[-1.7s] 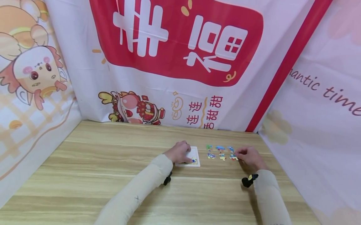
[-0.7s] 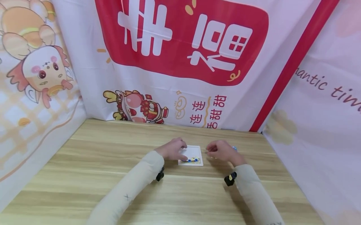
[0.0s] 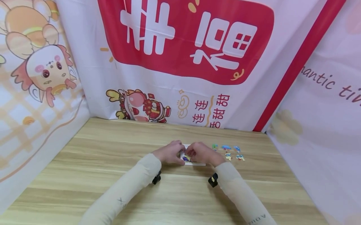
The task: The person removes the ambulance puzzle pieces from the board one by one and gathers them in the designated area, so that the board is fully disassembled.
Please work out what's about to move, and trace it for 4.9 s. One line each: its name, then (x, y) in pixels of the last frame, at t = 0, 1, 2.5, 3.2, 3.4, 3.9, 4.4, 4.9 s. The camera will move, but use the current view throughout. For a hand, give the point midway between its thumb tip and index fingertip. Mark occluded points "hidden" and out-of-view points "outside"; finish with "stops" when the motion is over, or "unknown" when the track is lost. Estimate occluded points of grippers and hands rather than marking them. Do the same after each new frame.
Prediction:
puzzle piece with dark blue and red markings: (186, 159) (186, 158) (218, 164) stops
right hand: (186, 155) (184, 154) (217, 160) (205, 158) (198, 157) (193, 159) stops

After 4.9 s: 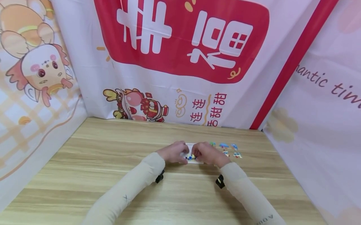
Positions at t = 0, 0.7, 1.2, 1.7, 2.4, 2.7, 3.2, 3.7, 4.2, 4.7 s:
wide blue and yellow puzzle piece: (190, 157) (190, 157) (198, 155) (222, 157) (227, 163) stops
yellow corner puzzle piece with blue wheel: (197, 159) (197, 159) (197, 159) (197, 159) (197, 159) (197, 159) (197, 159) (197, 159) (197, 157) (209, 156)
right hand: (192, 157) (191, 155) (200, 153) (223, 156) (227, 161) (223, 158) (200, 155) (195, 157) (197, 153) (208, 151)

